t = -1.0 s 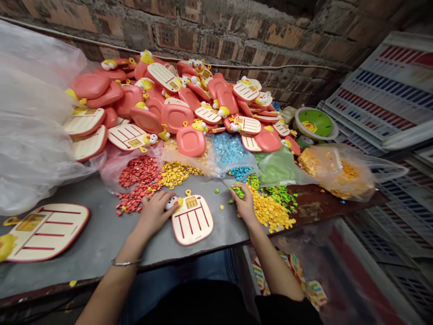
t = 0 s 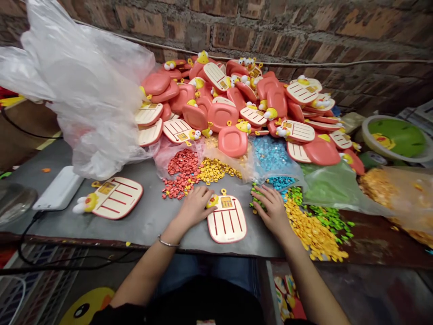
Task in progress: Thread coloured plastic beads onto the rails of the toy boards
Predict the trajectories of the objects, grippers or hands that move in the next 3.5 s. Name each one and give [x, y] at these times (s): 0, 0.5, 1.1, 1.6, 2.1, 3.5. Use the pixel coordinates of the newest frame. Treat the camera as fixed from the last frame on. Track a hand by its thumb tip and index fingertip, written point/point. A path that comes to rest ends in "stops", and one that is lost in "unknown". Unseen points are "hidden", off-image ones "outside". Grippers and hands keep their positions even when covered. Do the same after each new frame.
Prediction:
red bead: hidden hidden [216, 177] [235, 203] hidden [215, 229]
left hand: [215, 207]/[215, 195] [215, 207]/[214, 195] [209, 209]/[214, 195] [216, 226]/[219, 199] [215, 224]/[218, 200] [207, 201]/[215, 195]
right hand: [253, 202]/[248, 194] [208, 179]/[203, 180] [217, 180]/[215, 180] [234, 205]/[233, 207] [214, 217]/[212, 219] [197, 170]/[195, 171]

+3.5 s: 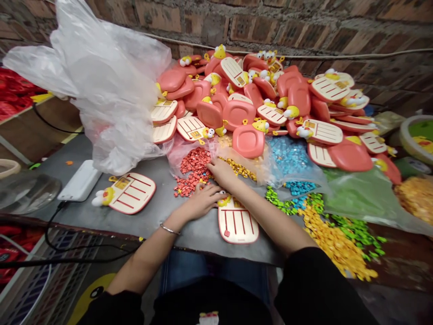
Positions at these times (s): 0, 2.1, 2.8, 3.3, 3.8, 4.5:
cream and red toy board with rabbit head: [237, 220] [241, 235] [236, 219] stops
red bead: hidden hidden [237, 210] [227, 227] stops
left hand: [219, 202]/[228, 196] [244, 244]/[257, 243] [224, 209]/[227, 196] [224, 209]/[228, 196] [225, 206]/[229, 195] [225, 205]/[227, 195]
right hand: [209, 170]/[207, 171] [247, 200]/[244, 197] [237, 209]/[239, 212] [226, 190]/[226, 193] [223, 174]/[219, 174] [241, 208]/[236, 211]

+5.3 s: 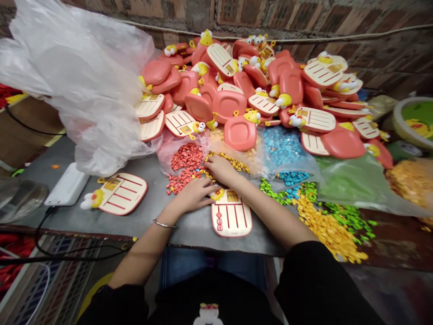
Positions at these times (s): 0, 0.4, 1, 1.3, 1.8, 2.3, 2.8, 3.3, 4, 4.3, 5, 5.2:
red bead: hidden [221, 166] [241, 194] [231, 205] [219, 209] stops
yellow bead: hidden hidden hidden hidden hidden hidden [241, 193] [242, 194] [229, 223] stops
yellow bead: hidden hidden hidden hidden hidden hidden hidden hidden hidden hidden [241, 196] [241, 205]
right hand: [206, 168]/[205, 169] [221, 169]/[218, 168] [242, 195]/[239, 199] [236, 210]/[233, 215] [220, 211]/[216, 213] [227, 175]/[226, 175] [240, 191]/[236, 193] [243, 194]/[240, 197] [227, 223]/[227, 224] [229, 176]/[223, 177] [241, 196]/[240, 200] [243, 207]/[239, 208]

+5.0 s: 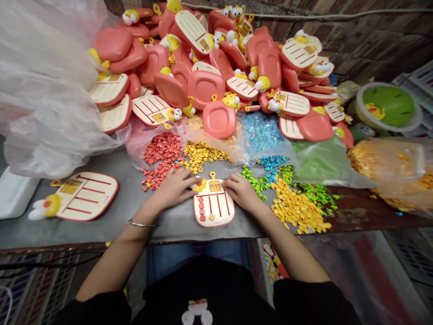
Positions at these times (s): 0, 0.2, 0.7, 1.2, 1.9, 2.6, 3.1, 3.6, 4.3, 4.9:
yellow bead: [223, 185] [223, 195] hidden hidden [208, 196] [210, 212] stops
yellow bead: hidden hidden hidden hidden hidden hidden hidden [224, 192] [209, 206] [209, 206]
right hand: [222, 185]/[222, 190] [224, 196]/[221, 197] [210, 196]/[206, 197] [205, 198]/[202, 202] [206, 197]/[202, 200] [217, 185]/[210, 179] [221, 168]/[218, 170] [224, 191]/[219, 191] [210, 194]/[205, 189] [216, 170]/[212, 169]

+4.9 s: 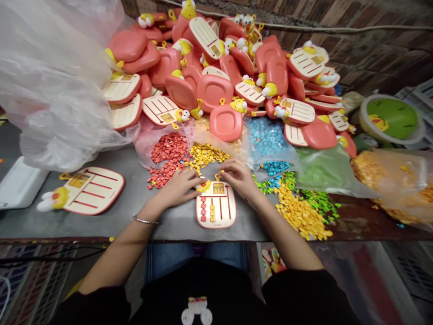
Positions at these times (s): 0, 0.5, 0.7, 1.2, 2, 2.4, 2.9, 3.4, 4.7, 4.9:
yellow bead: [221, 173] [229, 187] [229, 194] [213, 203] stops
green bead: hidden hidden hidden hidden [229, 188] [231, 216] stops
blue bead: hidden hidden hidden hidden hidden hidden hidden [245, 181] [222, 221] [222, 221]
right hand: [222, 172]/[218, 170] [227, 188]/[224, 193] [229, 196]/[226, 199] [234, 196]/[228, 195] [231, 188]/[229, 191] [259, 182]/[256, 183] [270, 168]/[266, 164] [248, 181]/[244, 179] [235, 206]/[234, 207] [266, 169]/[261, 165]

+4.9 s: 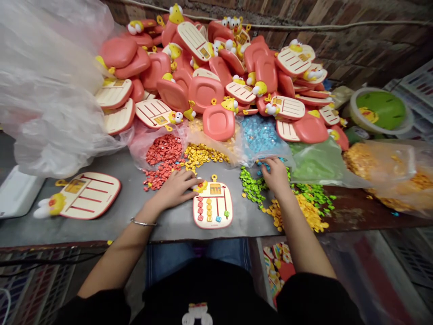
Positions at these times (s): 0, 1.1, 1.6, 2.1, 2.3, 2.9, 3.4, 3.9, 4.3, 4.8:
blue bead: hidden hidden hidden hidden hidden hidden [223, 198] [218, 207] stops
right hand: [260, 165]/[255, 162] [252, 147]/[250, 141] unknown

